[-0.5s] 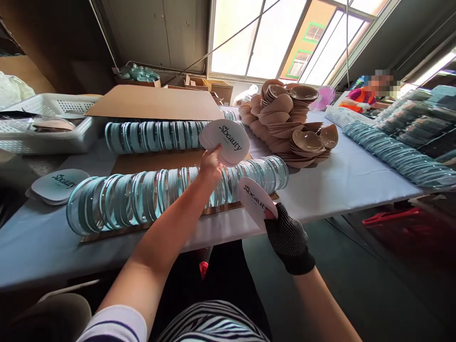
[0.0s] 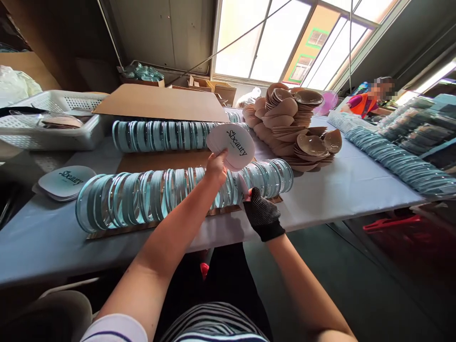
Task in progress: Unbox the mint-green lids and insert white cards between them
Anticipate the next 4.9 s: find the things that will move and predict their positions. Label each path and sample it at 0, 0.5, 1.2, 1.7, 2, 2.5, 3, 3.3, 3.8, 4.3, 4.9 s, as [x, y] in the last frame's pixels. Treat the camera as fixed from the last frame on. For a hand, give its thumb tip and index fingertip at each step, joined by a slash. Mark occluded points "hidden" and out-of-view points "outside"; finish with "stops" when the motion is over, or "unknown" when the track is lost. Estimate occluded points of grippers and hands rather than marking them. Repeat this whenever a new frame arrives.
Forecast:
stack of white Sbeauty cards: [231, 145] [232, 145] [224, 150] [210, 143] [209, 144] [211, 146] [211, 146] [206, 147] [193, 141] [193, 141] [194, 145]
white Sbeauty card: hidden hidden hidden [244, 213] [226, 184] hidden hidden hidden hidden hidden hidden
white Sbeauty card: hidden hidden hidden hidden hidden hidden hidden [214, 150] [217, 216] [207, 187] hidden
left hand: [227, 147]/[221, 140] [227, 148]/[224, 141] [226, 154]/[225, 150] [204, 145]/[200, 139] [205, 147]/[200, 141] [206, 148]/[201, 142] [208, 150]/[207, 147] [206, 154]/[206, 151] [187, 143]/[185, 135] [188, 143]/[186, 136] [190, 145]/[190, 140]
right hand: [246, 195]/[252, 192] [241, 190]/[241, 194] [245, 161]/[248, 153] [254, 220]/[259, 210] [228, 193]/[234, 189] [227, 190]/[229, 193] [239, 164]/[241, 156] [226, 163]/[229, 155] [224, 221]/[225, 205] [212, 193]/[216, 192] [215, 180]/[211, 182]

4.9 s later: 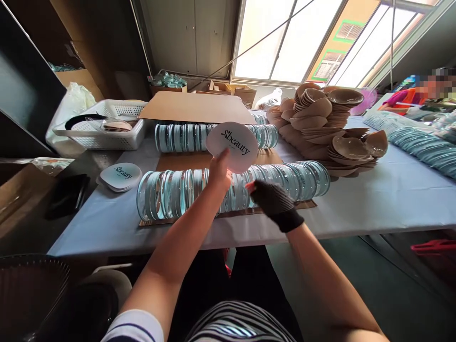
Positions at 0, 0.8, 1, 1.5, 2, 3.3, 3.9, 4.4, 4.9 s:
stack of white Sbeauty cards: [232, 146] [210, 142] [214, 142] [210, 144] [211, 143] [174, 186] [195, 148] [192, 151] [191, 150]
white Sbeauty card: hidden [239, 216] [222, 194] [218, 190] hidden hidden hidden hidden hidden
white Sbeauty card: hidden hidden hidden hidden hidden [193, 191] [216, 216] [208, 194] [205, 192]
left hand: [229, 146]/[228, 141] [206, 139]/[202, 133] [210, 143]/[207, 136] [205, 143]/[204, 136] [205, 143]/[204, 135] [177, 192]/[178, 187] [185, 146]/[187, 141] [186, 148]/[185, 145] [183, 149]/[183, 143]
right hand: [251, 180]/[245, 182] [250, 225]/[248, 205] [228, 208]/[228, 194] [224, 194]/[225, 195] [221, 208]/[218, 202] [197, 210]/[196, 193] [224, 230]/[222, 208] [216, 192]/[222, 192] [209, 201]/[208, 199]

